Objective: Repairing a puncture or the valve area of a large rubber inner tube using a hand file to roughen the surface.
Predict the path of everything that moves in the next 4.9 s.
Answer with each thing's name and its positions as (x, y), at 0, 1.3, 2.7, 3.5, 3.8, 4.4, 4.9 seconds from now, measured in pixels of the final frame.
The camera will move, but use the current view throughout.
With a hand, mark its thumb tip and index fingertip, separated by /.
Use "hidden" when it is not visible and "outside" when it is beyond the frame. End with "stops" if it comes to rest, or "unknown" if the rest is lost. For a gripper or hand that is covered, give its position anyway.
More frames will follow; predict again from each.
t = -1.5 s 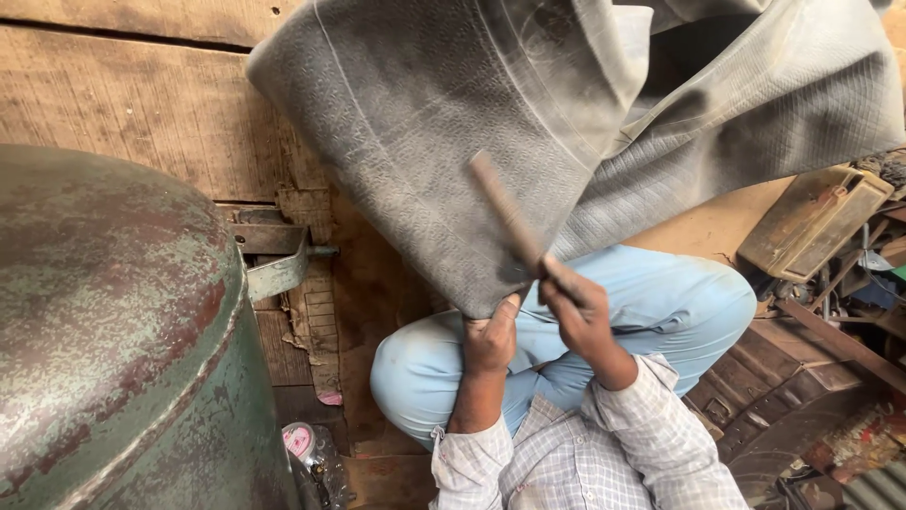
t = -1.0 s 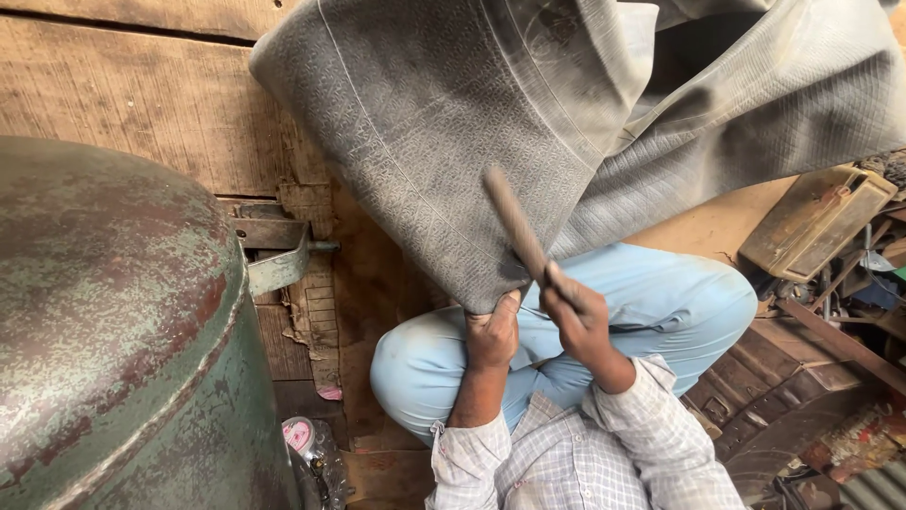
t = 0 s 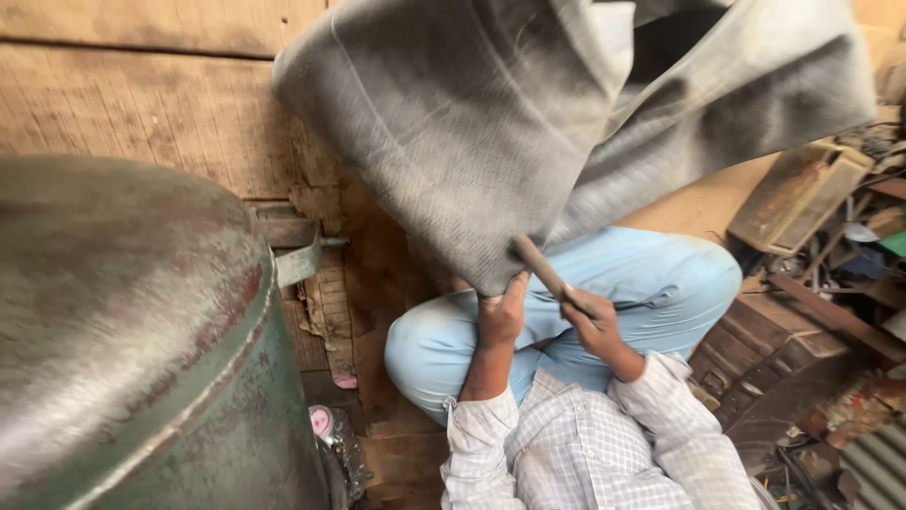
large grey rubber inner tube: (552, 113) (540, 63) (548, 53) (546, 48) (542, 53) (549, 60) (551, 63)
metal hand file: (552, 280) (558, 221) (546, 192) (582, 234) (540, 189) (552, 184) (548, 198)
left hand: (523, 279)/(520, 253) (514, 229)/(509, 215) (509, 234)/(507, 215) (516, 231)/(518, 214) (512, 232)/(510, 212) (518, 239)/(517, 216) (518, 237)/(520, 218)
right hand: (568, 307)/(563, 285) (574, 234)/(561, 233) (573, 214)/(570, 219) (601, 244)/(596, 251) (567, 212)/(562, 220) (573, 215)/(564, 223) (569, 223)/(562, 232)

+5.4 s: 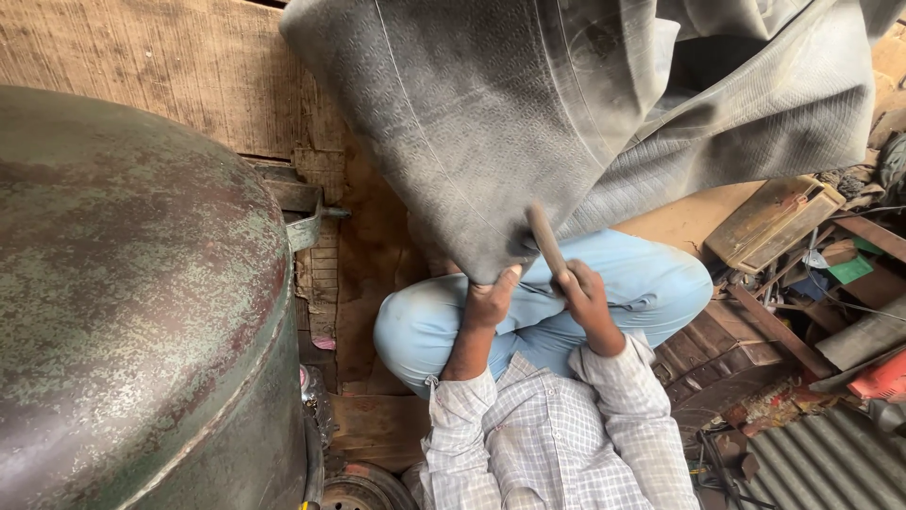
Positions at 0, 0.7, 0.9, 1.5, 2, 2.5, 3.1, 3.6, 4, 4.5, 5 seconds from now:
large grey rubber inner tube: (563, 111) (557, 104) (557, 106) (559, 108) (550, 107) (554, 107) (555, 103) (539, 134) (547, 118) stops
metal hand file: (552, 255) (533, 231) (530, 229) (531, 231) (531, 234) (485, 212) (587, 265) (585, 268) (584, 270) (597, 275) (592, 279)
left hand: (512, 270)/(514, 251) (498, 267)/(449, 264) (504, 253)/(483, 241) (507, 246)/(467, 226) (459, 267)/(469, 212) (422, 275)/(473, 262) (493, 265)/(491, 277) (506, 295)/(511, 292) (522, 318)/(509, 311) (563, 296)/(532, 297) (542, 296)/(529, 289)
right hand: (563, 273)/(557, 280) (552, 255)/(548, 260) (549, 252)/(545, 257) (548, 254)/(542, 258) (549, 257)/(540, 257) (519, 241)/(516, 242) (612, 291)/(612, 287) (550, 266)/(546, 265) (581, 293)/(568, 297) (596, 301)/(584, 292) (596, 300)/(584, 293)

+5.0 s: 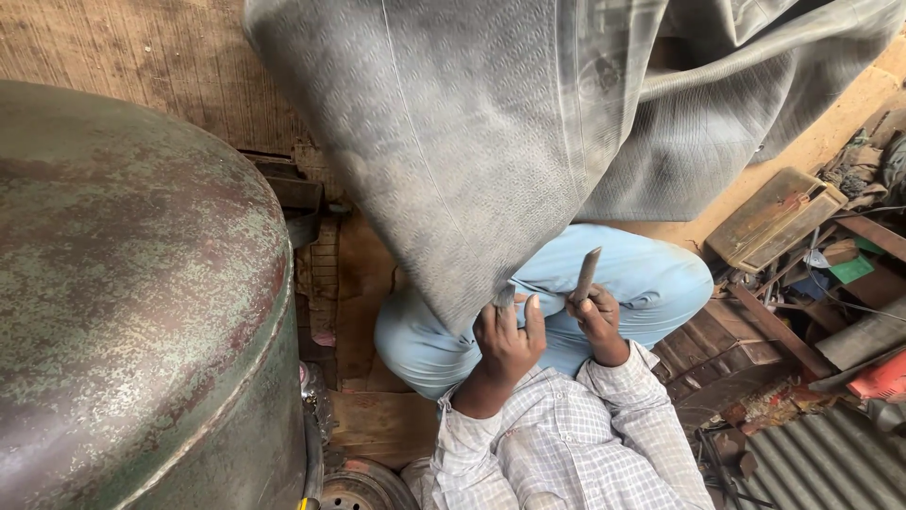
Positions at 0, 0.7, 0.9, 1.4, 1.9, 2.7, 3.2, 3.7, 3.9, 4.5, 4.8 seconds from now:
large grey rubber inner tube: (538, 125) (540, 120) (540, 121) (545, 123) (543, 124) (535, 122) (553, 112) stops
metal hand file: (585, 282) (564, 288) (554, 287) (524, 273) (535, 290) (652, 329) (553, 266) (562, 274) (560, 296) (550, 290) (535, 237)
left hand: (533, 299)/(520, 292) (516, 311)/(515, 289) (510, 312)/(513, 281) (500, 320)/(509, 301) (506, 324)/(518, 293) (502, 302)/(481, 291) (502, 288)/(505, 280) (520, 283)/(520, 272) stops
right hand: (588, 303)/(576, 296) (575, 302)/(561, 299) (567, 299)/(555, 297) (536, 295)/(525, 294) (544, 305)/(536, 302) (612, 313)/(594, 304) (563, 279)/(554, 280) (575, 301)/(577, 274) (570, 316)/(568, 298) (562, 307)/(557, 293) (547, 277)/(545, 255)

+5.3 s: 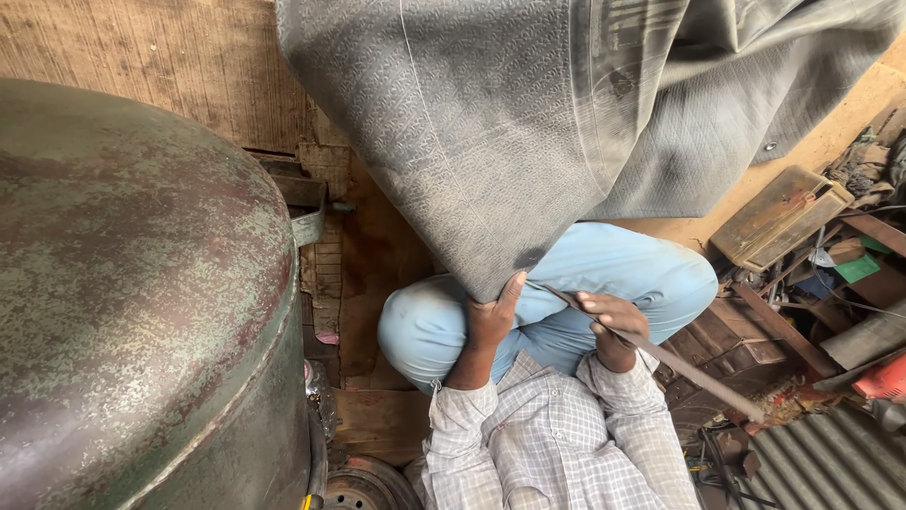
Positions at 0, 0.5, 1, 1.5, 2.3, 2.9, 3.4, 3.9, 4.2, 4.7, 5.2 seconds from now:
metal hand file: (654, 351) (649, 351) (640, 353) (634, 349) (652, 333) (721, 286) (706, 235) (824, 269) (765, 280) (778, 279) (778, 279)
left hand: (522, 277)/(517, 266) (519, 278)/(517, 268) (519, 283)/(519, 272) (512, 286)/(515, 276) (526, 287)/(525, 278) (527, 283)/(524, 277) (539, 304)/(532, 285) (513, 289)/(516, 290) (484, 282)/(464, 251) (484, 242)/(460, 239) (440, 201)/(431, 227)
right hand: (590, 324)/(597, 315) (587, 321)/(595, 310) (583, 327)/(589, 316) (575, 325)/(582, 314) (595, 312)/(602, 300) (659, 265)/(663, 257) (651, 265)/(649, 240) (825, 290)/(811, 272) (778, 284)/(766, 269) (754, 294)/(749, 283) (522, 229)/(519, 204)

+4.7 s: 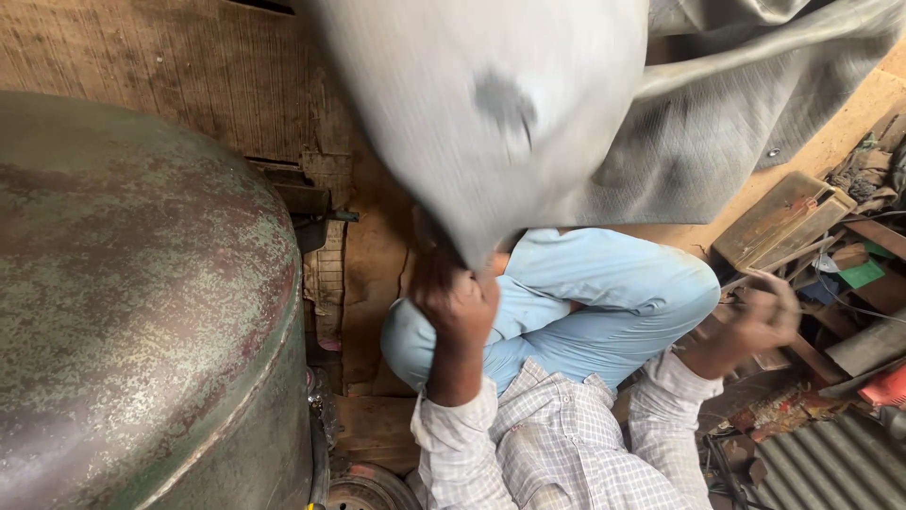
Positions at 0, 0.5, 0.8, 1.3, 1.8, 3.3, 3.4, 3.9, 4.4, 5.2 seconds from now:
large grey rubber inner tube: (573, 106) (570, 105) (588, 114) (586, 119) (615, 126) (622, 112) (571, 110) (567, 124) (567, 124) (576, 125)
left hand: (490, 236)/(466, 234) (445, 196)/(436, 222) (436, 166)/(432, 196) (504, 205)/(482, 193) (656, 288)/(666, 275) (588, 262)/(575, 234) (454, 239)/(426, 221) (427, 217)/(369, 206) (426, 211)/(368, 205) (437, 216)/(380, 208)
right hand: (763, 287)/(758, 275) (527, 227)/(523, 202) (657, 209)/(655, 198) (663, 182)/(661, 171) (625, 174)/(631, 158) (629, 233)/(632, 194) (642, 243)/(645, 204) (788, 192)/(792, 180) (775, 162)/(785, 162) (832, 210)/(827, 187)

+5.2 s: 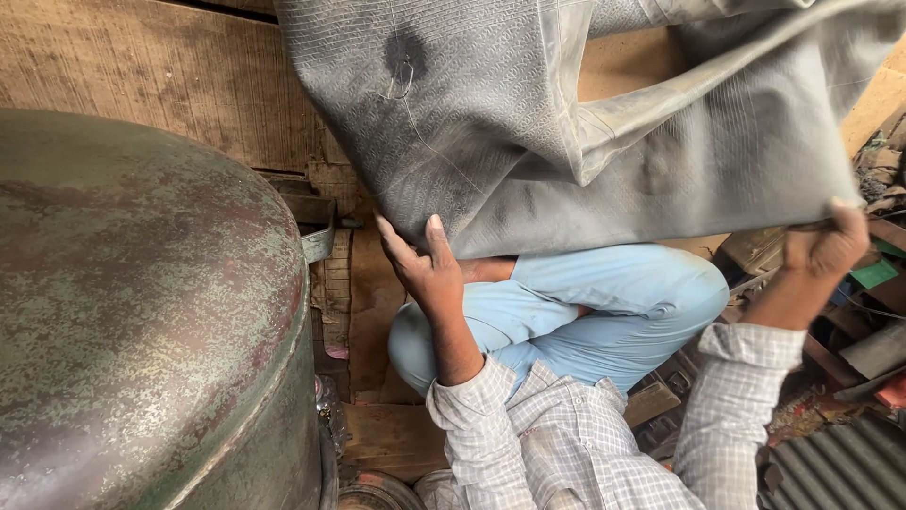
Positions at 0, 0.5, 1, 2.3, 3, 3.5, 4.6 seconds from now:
large grey rubber inner tube: (573, 127) (560, 120) (576, 125) (566, 120) (563, 98) (561, 82) (491, 86)
left hand: (434, 220)/(378, 213) (440, 211)/(379, 203) (448, 201)/(383, 194) (667, 199)/(685, 156) (724, 101)/(724, 67) (687, 104)/(676, 82) (428, 270)/(362, 253)
right hand: (836, 209)/(830, 187) (577, 270)/(579, 256) (851, 218)/(856, 216) (637, 224)/(641, 201) (790, 130)/(783, 117) (737, 145)/(766, 108) (484, 190)/(470, 150)

